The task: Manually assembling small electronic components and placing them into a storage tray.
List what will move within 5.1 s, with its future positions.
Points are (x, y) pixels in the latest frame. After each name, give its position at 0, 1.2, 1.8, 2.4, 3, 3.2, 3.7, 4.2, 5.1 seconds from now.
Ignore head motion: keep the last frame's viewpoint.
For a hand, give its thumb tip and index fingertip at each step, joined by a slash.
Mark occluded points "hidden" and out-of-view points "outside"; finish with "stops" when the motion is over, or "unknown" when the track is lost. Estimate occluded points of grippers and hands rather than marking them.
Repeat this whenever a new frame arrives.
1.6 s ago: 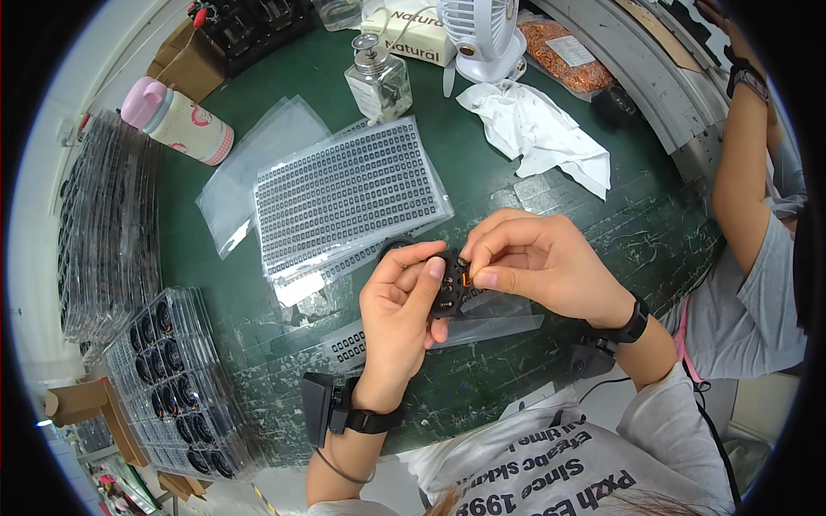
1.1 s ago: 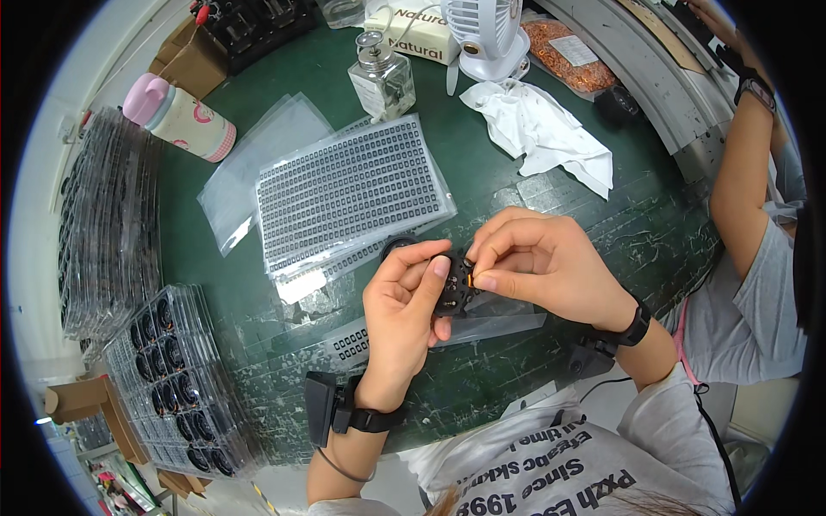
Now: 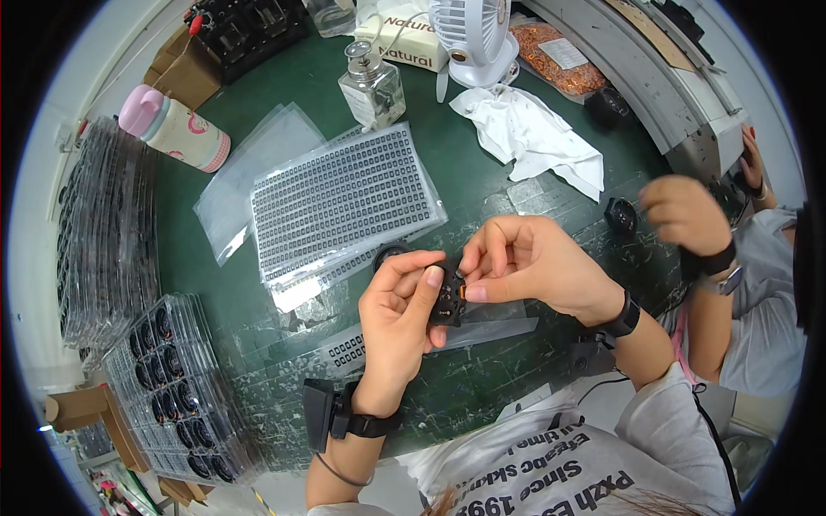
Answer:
black watch case with orange button: (447, 295) (386, 266) (384, 257) stops
black watch case with orange button: (621, 215) (621, 215) (622, 213) (416, 270) (409, 272) (412, 275) (405, 276) (433, 299) (439, 302)
left hand: (433, 269)/(437, 257) (368, 247)/(370, 238) (384, 259)/(354, 230) (405, 269)/(383, 237) (395, 261)/(388, 236) (396, 264)/(394, 240) (387, 261)/(391, 239) (421, 272)/(431, 254) (430, 276)/(439, 259)
right hand: (478, 295)/(504, 271) (490, 284)/(492, 271) (642, 236)/(617, 198) (474, 289)/(454, 244) (466, 288)/(471, 276) (468, 288)/(474, 276) (468, 292)/(470, 280) (477, 286)/(471, 276) (479, 302)/(477, 294)

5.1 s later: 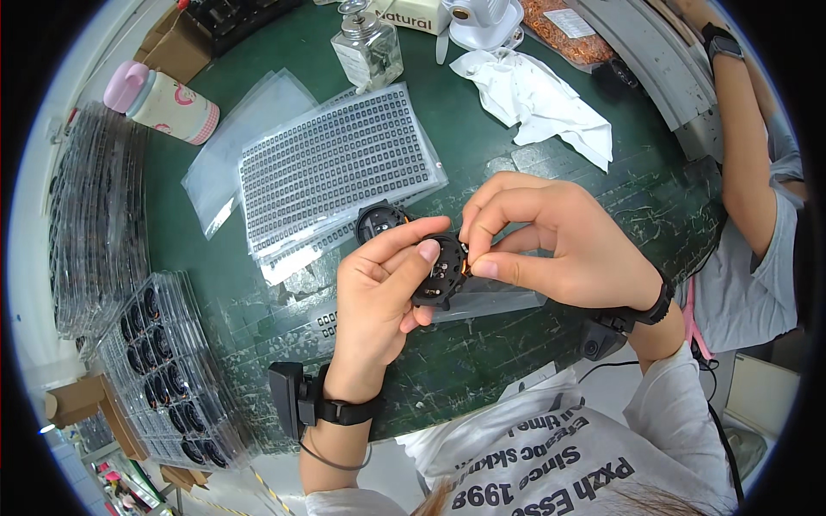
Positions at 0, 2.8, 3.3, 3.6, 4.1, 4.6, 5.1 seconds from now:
black watch case with orange button: (441, 270) (378, 222) (401, 219) (379, 236) stops
clear strip of small black stickers: (429, 302) (429, 302) (429, 302) (429, 302) (376, 298) (403, 292) (414, 277)
left hand: (431, 242)/(441, 223) (408, 232)/(340, 174) (428, 238)/(360, 163) (389, 250)/(272, 183) (334, 293)/(314, 270) (372, 333)/(358, 275) (382, 335)/(360, 274)

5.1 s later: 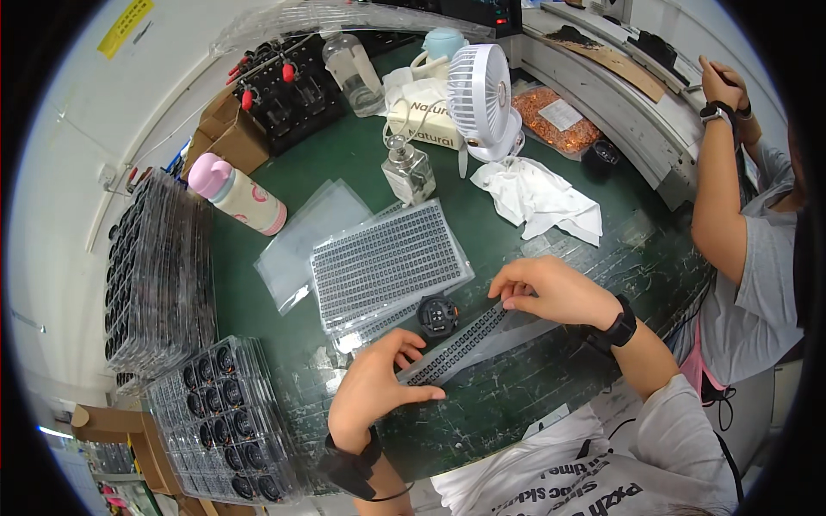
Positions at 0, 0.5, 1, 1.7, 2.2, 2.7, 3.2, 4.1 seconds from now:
clear strip of small black stickers: (462, 343) (464, 340) (460, 338) (480, 332) (486, 330) (464, 344) (460, 345) (479, 359)
left hand: (438, 389)/(420, 344) (431, 382)/(411, 346) (412, 386)/(398, 356) (467, 360)/(471, 321) (472, 359)/(483, 331) (485, 372)/(491, 338) (493, 369)/(495, 334) (476, 361)/(470, 332)
right hand: (512, 307)/(499, 295) (499, 331)/(485, 294) (524, 338)/(497, 292) (522, 339)/(496, 308) (531, 329)/(515, 307) (512, 336)/(502, 316) (509, 328)/(502, 316) (482, 346)/(481, 339)

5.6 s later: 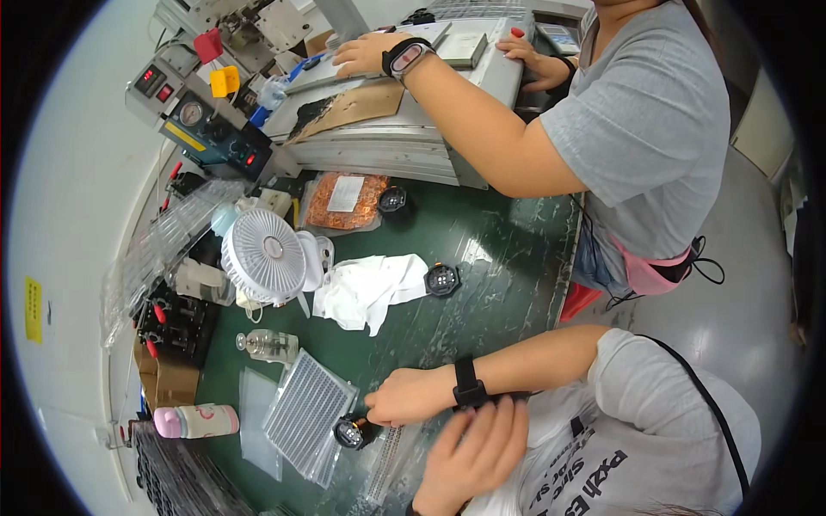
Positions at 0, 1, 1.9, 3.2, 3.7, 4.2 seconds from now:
black watch case with orange button: (443, 280) (447, 315) (418, 320) (349, 476) stops
left hand: (520, 431)/(517, 405) (448, 316)/(430, 306) (419, 306)/(408, 300) (365, 452)/(375, 454) stops
right hand: (395, 426)/(397, 422) (396, 426)/(390, 421) (406, 422)/(398, 416) (387, 454)/(378, 452) stops

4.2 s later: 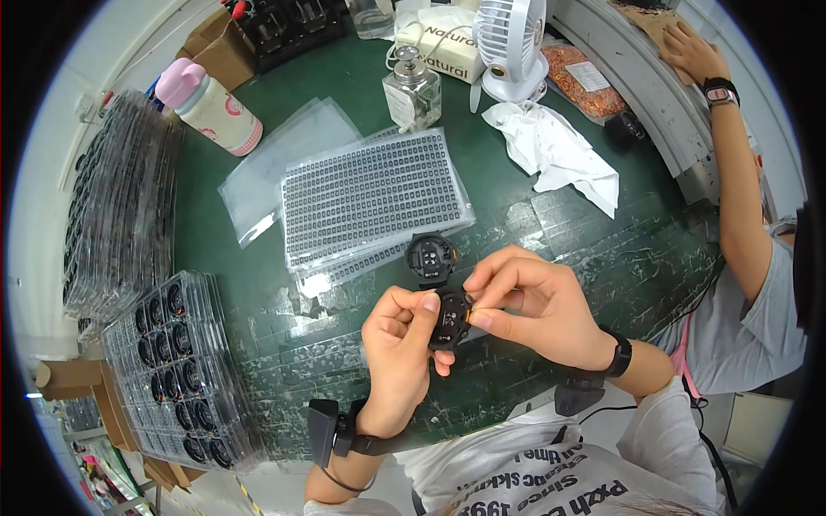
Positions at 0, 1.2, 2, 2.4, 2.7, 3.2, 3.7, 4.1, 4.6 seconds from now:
black watch case with orange button: hidden hidden hidden hidden (242, 301) (165, 424) (174, 448) (186, 444) (186, 444)
black watch case with orange button: hidden hidden hidden hidden (248, 310) (197, 376) (173, 412) stops
black watch case with orange button: (431, 257) (431, 257) (318, 285) (260, 300) (222, 310) (157, 427) (165, 451) (157, 445) (152, 414)
black watch case with orange button: (449, 319) (406, 285) (303, 290) (256, 292) (225, 293) (156, 421) (164, 446) (156, 440) (152, 408)
left hand: (428, 292)/(433, 303) (380, 264)/(373, 277) (446, 263)/(414, 229) (451, 259)/(433, 231) (259, 313)/(200, 272) (172, 435)/(153, 409) (180, 462)/(162, 438) (172, 454)/(154, 430) (159, 426)/(146, 395)
right hand: (482, 320)/(482, 308) (485, 329)/(472, 311) (468, 345)/(457, 315) (489, 342)/(471, 308) (499, 349)/(474, 311) (511, 339)/(485, 304) (513, 334)/(485, 302) (509, 327)/(482, 297) (519, 324)/(485, 291)

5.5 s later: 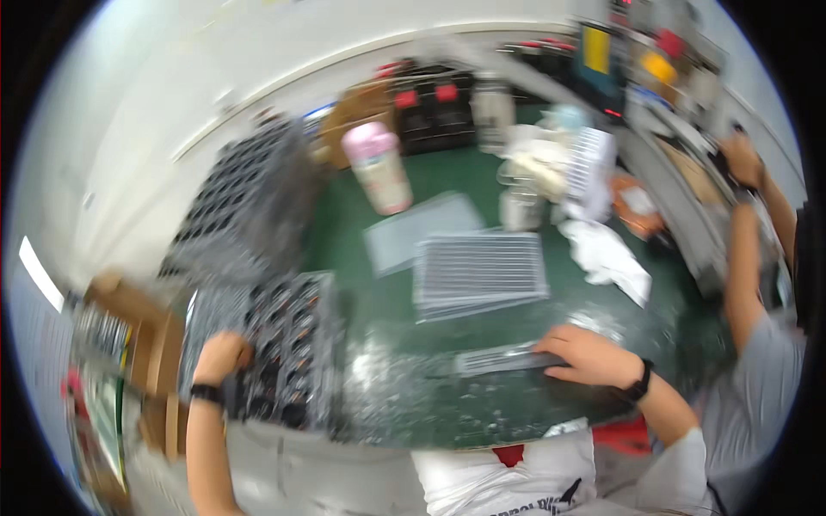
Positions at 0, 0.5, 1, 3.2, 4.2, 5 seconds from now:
black watch case with orange button: (243, 355) hidden hidden (282, 378) hidden hidden
black watch case with orange button: hidden hidden (671, 328) (538, 309) (564, 341) (563, 302)
left hand: (243, 355)/(244, 356) (246, 347)/(246, 337) (625, 345)/(632, 325) (512, 300)/(524, 294) (542, 340)/(539, 336) (543, 305)/(550, 301)
right hand: (552, 373)/(540, 350) (534, 350)/(529, 336) (521, 341)/(522, 330) (558, 340)/(562, 322) (545, 337)/(548, 332) (568, 325)/(570, 316)

